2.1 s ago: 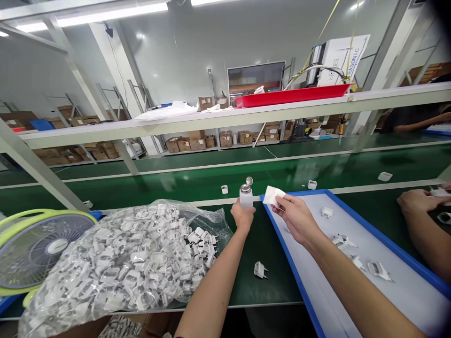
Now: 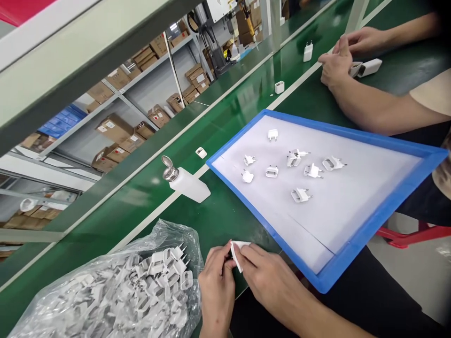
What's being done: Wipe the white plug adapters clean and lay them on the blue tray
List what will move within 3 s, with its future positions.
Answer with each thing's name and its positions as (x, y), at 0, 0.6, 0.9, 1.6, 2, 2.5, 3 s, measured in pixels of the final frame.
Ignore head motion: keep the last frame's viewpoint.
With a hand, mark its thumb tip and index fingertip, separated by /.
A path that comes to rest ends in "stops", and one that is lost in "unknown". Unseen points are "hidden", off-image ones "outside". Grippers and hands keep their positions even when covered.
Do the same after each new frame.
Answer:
white wiping cloth: (238, 253) (231, 260) (238, 250) (232, 257) (230, 285) (205, 323) outside
white plug adapter: (231, 253) (227, 257) (232, 253) (231, 258) (216, 269) (217, 271) (213, 285)
left hand: (224, 258)/(234, 246) (223, 255)/(234, 243) (225, 258)/(236, 245) (221, 267)/(236, 258) (216, 280)/(212, 268) (211, 289)/(222, 277) (204, 325)/(219, 297)
right hand: (242, 265)/(228, 250) (244, 275)/(226, 261) (250, 263)/(234, 244) (241, 252)/(241, 273) (227, 277)/(227, 282) (224, 329)/(188, 316) outside

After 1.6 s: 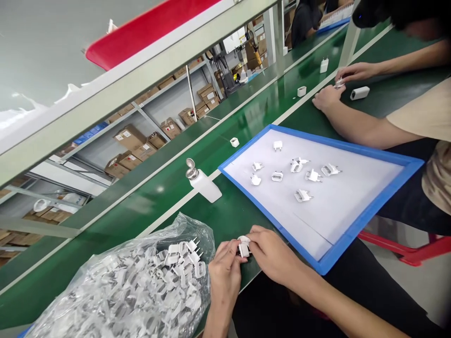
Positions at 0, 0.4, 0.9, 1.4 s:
white wiping cloth: (245, 244) (245, 259) (229, 275) (233, 285)
white plug adapter: (242, 250) (229, 256) (231, 254) (228, 262)
left hand: (234, 253)/(248, 246) (232, 259)/(228, 250) (232, 255)/(239, 252) (231, 271)/(238, 263)
right hand: (252, 241)/(253, 257) (244, 251)/(242, 259) (243, 284)/(219, 265) (249, 295)/(226, 274)

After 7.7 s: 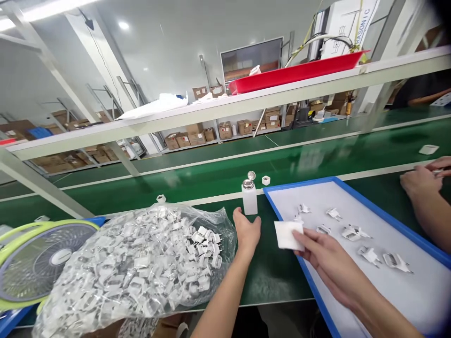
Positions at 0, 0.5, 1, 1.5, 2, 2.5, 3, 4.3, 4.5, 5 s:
white wiping cloth: (289, 235) (271, 191) (274, 197) (273, 199) (273, 200) (273, 200) (266, 205) (261, 193) (260, 187) (258, 202)
left hand: (257, 219)/(242, 208) (257, 204)/(251, 189) (248, 203)/(254, 187) (246, 199)/(256, 183) (248, 199)/(257, 184) (247, 201)/(258, 185) (260, 206)/(256, 192) (253, 195)/(250, 188) (251, 193)/(249, 188) unknown
right hand: (289, 232)/(283, 229) (271, 182)/(270, 183) (276, 186)/(273, 187) (276, 186)/(272, 188) unknown

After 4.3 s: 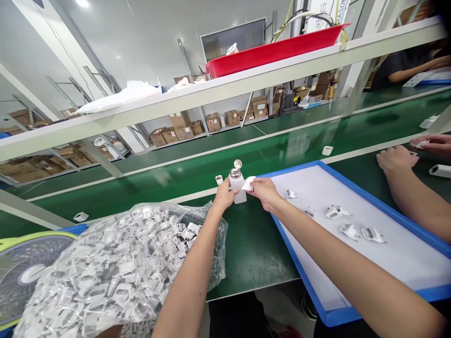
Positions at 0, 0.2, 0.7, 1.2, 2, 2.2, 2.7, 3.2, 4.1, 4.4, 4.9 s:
white wiping cloth: (248, 184) (247, 178) (246, 193) (254, 188) (259, 222) (274, 243) (282, 260) (283, 268) (264, 256) (264, 268) (260, 260)
white plug adapter: hidden hidden hidden hidden hidden hidden hidden (207, 245) (257, 261) (253, 260) (253, 260)
right hand: (246, 176)/(246, 177) (246, 174)/(246, 174) (242, 181)/(242, 183) (251, 183)/(251, 183) (263, 225)/(264, 236) (280, 246)/(279, 248) (289, 265)/(285, 265) (293, 269)/(286, 267) (273, 271)/(264, 257) (269, 289)/(253, 277) (263, 280)/(251, 256)

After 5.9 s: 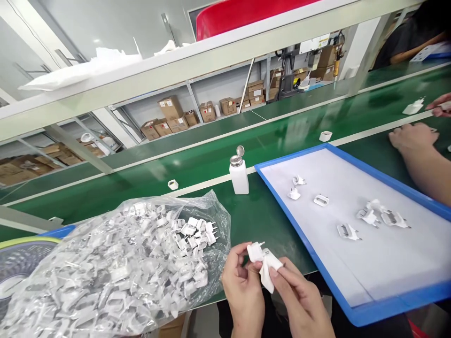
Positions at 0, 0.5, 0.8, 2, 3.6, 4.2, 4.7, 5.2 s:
white wiping cloth: (269, 269) (272, 264) (279, 277) hidden hidden hidden (289, 256) (298, 246)
white plug adapter: (255, 252) (254, 251) (265, 267) (257, 254) (337, 185) (347, 191) stops
left hand: (255, 260)/(251, 247) (262, 256)/(253, 252) (268, 274)/(266, 261) (255, 262)/(257, 250) (353, 193)/(344, 180) (233, 225)/(239, 236) (205, 244)/(219, 233) (265, 275)/(273, 245)
right hand: (270, 273)/(258, 277) (282, 278)/(269, 270) (286, 285)/(267, 271) unknown

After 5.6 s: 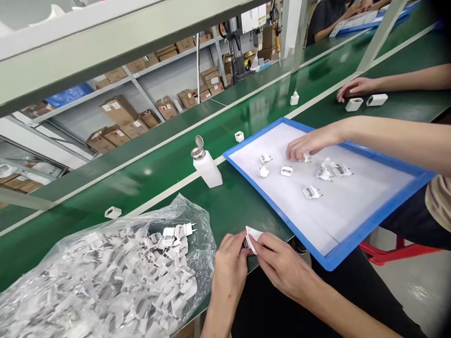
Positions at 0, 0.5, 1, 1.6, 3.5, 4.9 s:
white wiping cloth: (253, 238) (255, 243) (264, 251) (250, 260) (257, 273) hidden
white plug adapter: (247, 243) (248, 247) (246, 252) (248, 246) (242, 272) (230, 259)
left hand: (240, 248)/(252, 234) (239, 247)/(254, 238) (242, 253)/(251, 242) (255, 249)/(255, 245) (237, 273)/(232, 261) (235, 260)/(224, 249)
right hand: (262, 256)/(245, 246) (260, 254)/(247, 249) (260, 239)/(256, 257) (262, 272)/(239, 255) (263, 300)/(246, 269) unknown

